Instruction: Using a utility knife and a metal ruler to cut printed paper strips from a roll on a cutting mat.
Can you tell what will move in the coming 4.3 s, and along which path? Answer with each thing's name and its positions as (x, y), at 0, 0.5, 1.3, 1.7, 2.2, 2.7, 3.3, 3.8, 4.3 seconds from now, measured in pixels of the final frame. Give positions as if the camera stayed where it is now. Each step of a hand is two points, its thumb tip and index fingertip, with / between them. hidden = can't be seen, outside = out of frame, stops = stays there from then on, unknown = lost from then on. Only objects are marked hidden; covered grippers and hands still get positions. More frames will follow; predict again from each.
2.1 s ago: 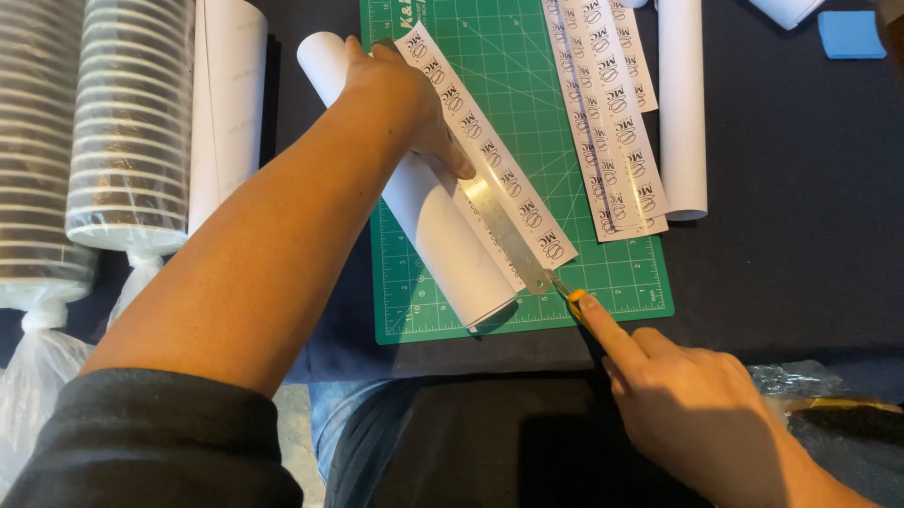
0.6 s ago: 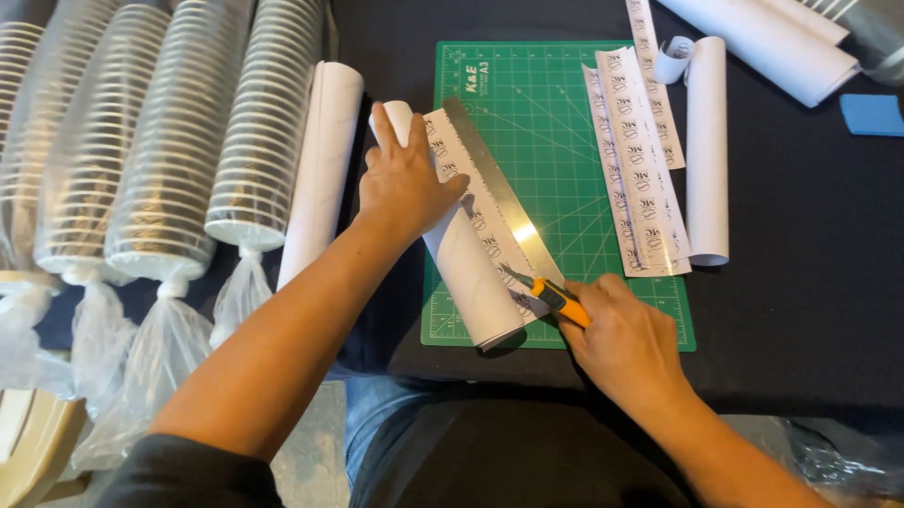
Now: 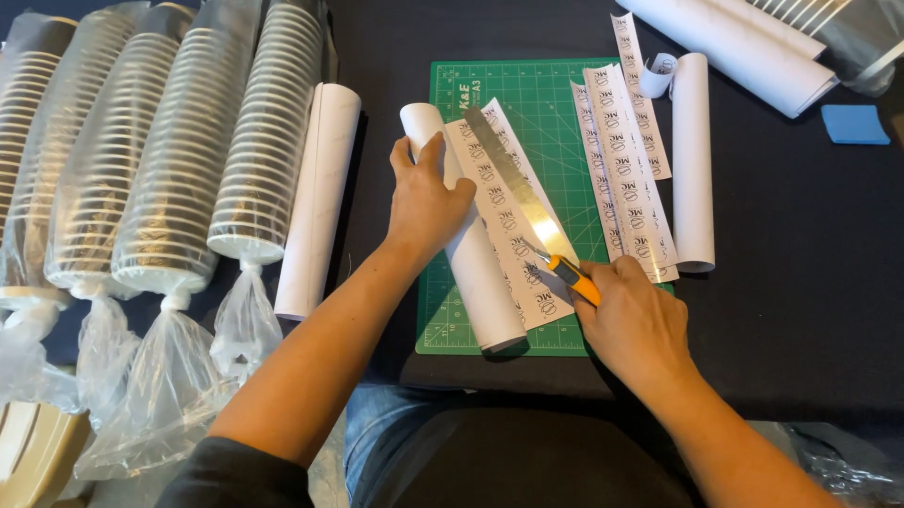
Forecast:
orange and black utility knife: (568, 274) (567, 274) (546, 307) (553, 322) (551, 323) (550, 324) (552, 326) (554, 335) (552, 334)
metal ruler: (520, 190) (508, 194) (502, 217) (501, 216) (502, 214) (502, 214) stops
roll of printed paper: (463, 233) (449, 247) (444, 251) (440, 255) (437, 255) (437, 253) stops
left hand: (462, 190)/(437, 141) (472, 194)/(459, 183) (506, 200)/(458, 161) (497, 204)/(462, 162) (497, 204)/(463, 159) (498, 204)/(462, 161) (499, 209)/(462, 152) (503, 221)/(465, 154) (503, 221)/(465, 158)
right hand: (583, 299)/(586, 270) (586, 300)/(586, 275) (559, 327)/(557, 292) (564, 339)/(565, 306) (562, 337)/(563, 305) (560, 336)/(564, 304) (564, 341)/(570, 309) (568, 345)/(577, 316) (574, 345)/(578, 317)

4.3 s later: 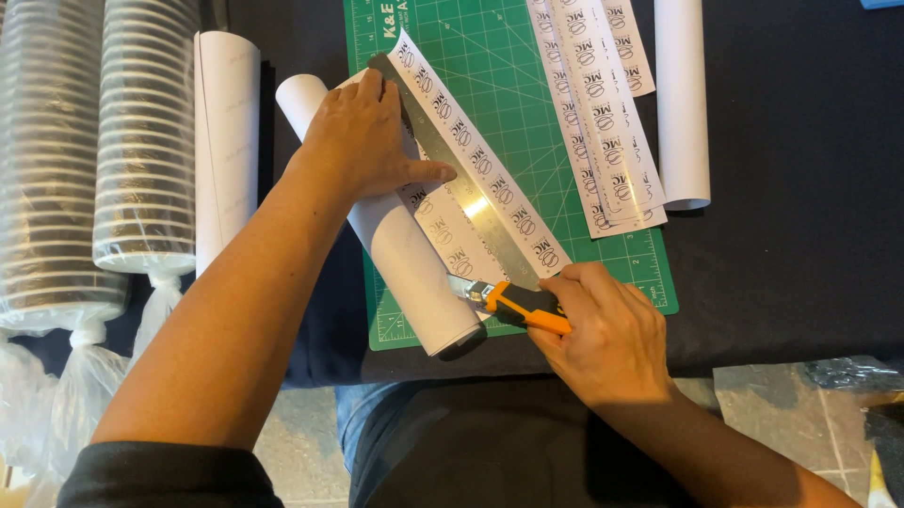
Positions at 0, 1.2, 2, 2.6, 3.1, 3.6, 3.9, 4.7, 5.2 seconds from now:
orange and black utility knife: (520, 306) (563, 249) (402, 80) (398, 80) (398, 86) (439, 144) (472, 190) (562, 308) (619, 290)
metal ruler: (455, 174) (460, 180) (459, 191) (458, 193) (457, 185) stops
roll of printed paper: (379, 219) (385, 215) (397, 211) (393, 211) (397, 209) (398, 204) stops
left hand: (453, 176)/(398, 102) (463, 187)/(389, 96) (438, 170)/(396, 97) (424, 143)/(396, 93) (460, 189)/(407, 95) (467, 191)/(410, 110) (466, 196)/(407, 117) stops
right hand: (546, 314)/(547, 283) (561, 279)/(559, 237) (425, 110)/(405, 75) (421, 112)/(402, 77) (437, 114)/(429, 114) (467, 168)/(444, 133) (502, 229)/(475, 178) (598, 366)/(570, 300) (624, 339)/(635, 298)

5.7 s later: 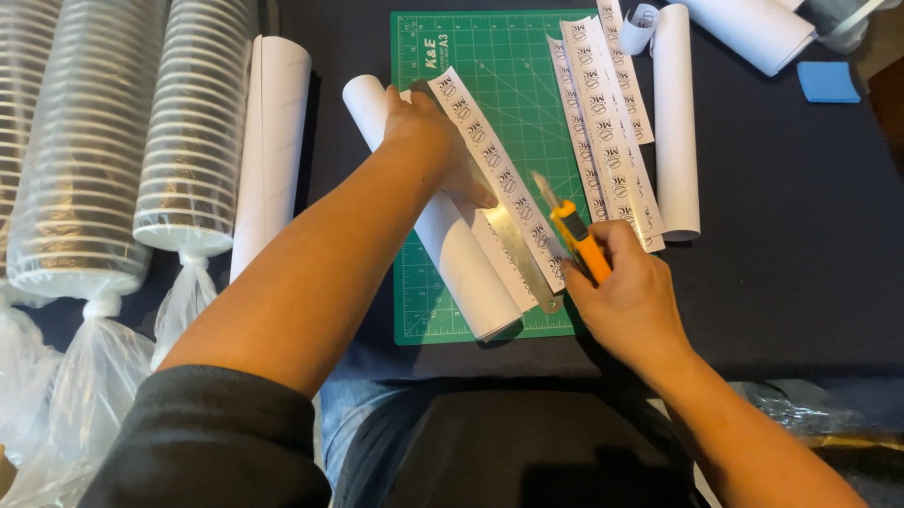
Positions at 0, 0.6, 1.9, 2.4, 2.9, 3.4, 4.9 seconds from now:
orange and black utility knife: (578, 237) (527, 176) (453, 104) (448, 100) (446, 102) (466, 127) (526, 208)
left hand: (500, 210)/(446, 146) (498, 208)/(437, 134) (470, 172)/(436, 119) (470, 164)/(440, 118) (477, 155)/(443, 112) (471, 175)/(435, 116) (500, 206)/(432, 112)
right hand: (566, 269)/(587, 243) (545, 209)/(531, 159) (472, 127)/(460, 102) (470, 121)/(458, 102) (470, 129)/(466, 121) (491, 160)/(487, 160) (546, 240)/(530, 198)

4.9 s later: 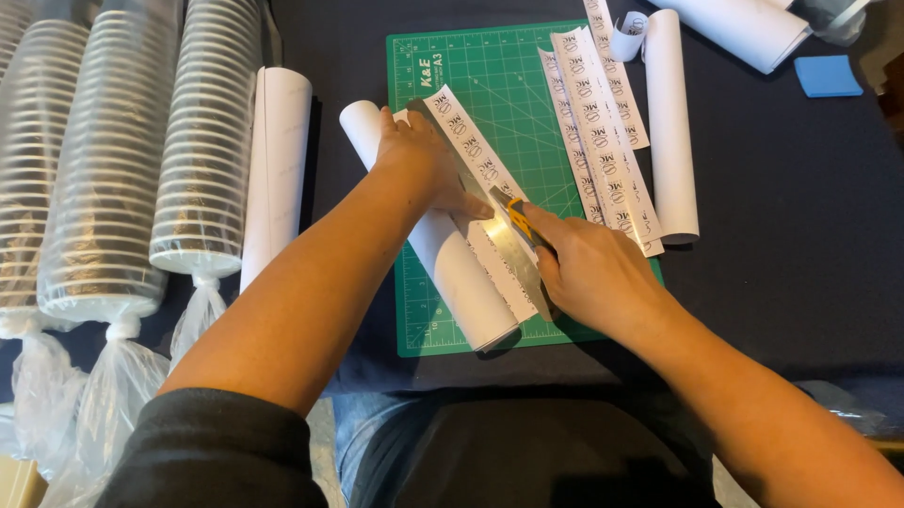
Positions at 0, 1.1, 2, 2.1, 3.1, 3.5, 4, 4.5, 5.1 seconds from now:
orange and black utility knife: (520, 220) (563, 291) (612, 211) (668, 177) (546, 247) (548, 247) (524, 263) (537, 298) (533, 303)
metal ruler: (483, 210) (484, 210) (482, 208) (482, 208) (494, 166) (494, 165) (480, 187) stops
roll of printed paper: (428, 229) (429, 227) (418, 238) (416, 237) (446, 208) (393, 230) (390, 238) stops
printed paper strip: (493, 176) (493, 176) (529, 164) (599, 129) (617, 142) stops
left hand: (497, 218)/(428, 131) (502, 219)/(440, 154) (473, 178)/(418, 136) (443, 180)/(405, 140) (462, 205)/(446, 172) (447, 191)/(423, 181) (467, 166)/(434, 129) (474, 175)/(437, 120) (471, 173)/(435, 113)
right hand: (540, 251)/(524, 210) (588, 335)/(564, 278) (607, 251)/(629, 223) (653, 220)/(683, 198) (556, 279)/(561, 248) (560, 278)/(562, 254) (537, 292)/(538, 261) (542, 317)/(547, 281) (547, 321)/(543, 282)

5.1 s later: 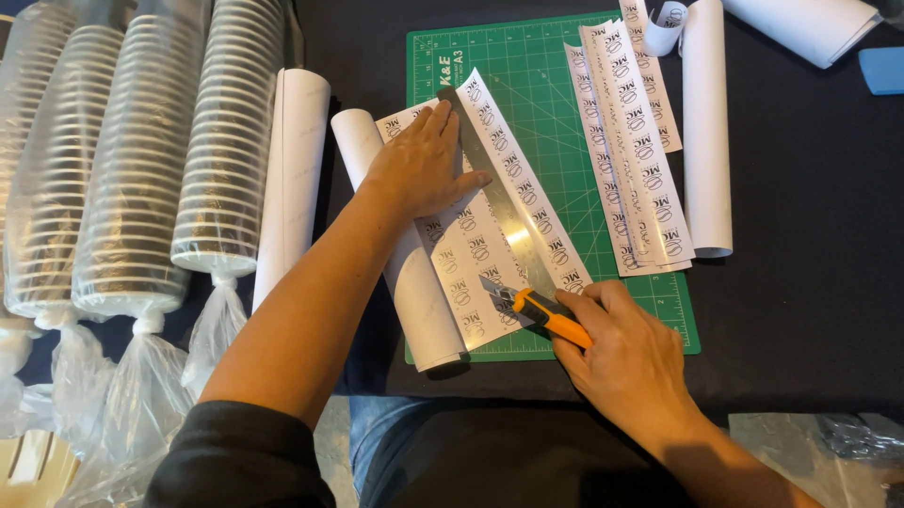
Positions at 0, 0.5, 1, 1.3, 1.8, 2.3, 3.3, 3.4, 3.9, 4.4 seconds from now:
orange and black utility knife: (547, 315) (546, 316) (545, 315) (544, 316) (546, 323) (545, 326) (544, 324) (544, 324) (543, 324) (638, 198)
roll of printed paper: (400, 244) (400, 243) (397, 243) (396, 245) (394, 243) (394, 242) (393, 241) (394, 240) (395, 239) (408, 228)
left hand: (489, 176)/(454, 114) (491, 173)/(456, 109) (489, 173)/(454, 111) (489, 174)/(455, 112) (489, 173)/(457, 111) (489, 173)/(456, 111) (489, 172)/(455, 112) (489, 172)/(455, 111) (495, 186)/(455, 108) (504, 222)/(454, 109)
right hand: (561, 334)/(559, 293) (557, 329)/(559, 290) (562, 330)/(561, 298) (561, 334)/(562, 295) (564, 330)/(576, 315) (558, 332)/(572, 317) (559, 330)/(573, 315) (556, 330)/(573, 315) (560, 329)/(573, 314) (628, 243)/(620, 205)

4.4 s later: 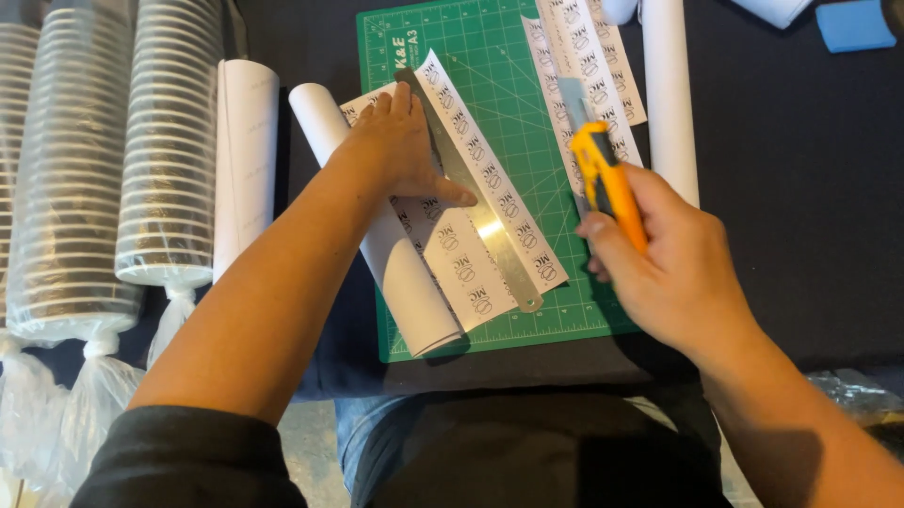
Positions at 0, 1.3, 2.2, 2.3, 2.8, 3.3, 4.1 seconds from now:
orange and black utility knife: (605, 176) (425, 97) (425, 116) (434, 133) (470, 194) (515, 262) (573, 342)
roll of printed paper: (376, 222) (394, 218) (398, 211) (400, 210) (403, 207) stops
left hand: (474, 209)/(414, 94) (483, 210)/(413, 103) (479, 209)/(431, 96) (476, 209)/(431, 111) (479, 208)/(429, 119) (478, 208)/(429, 105) (483, 208)/(430, 114)
right hand: (597, 223)/(587, 184) (445, 123)/(423, 80) (456, 137)/(442, 134) (458, 148)/(446, 139) (491, 216)/(467, 165) (544, 306)/(518, 247) (602, 410)/(575, 328)

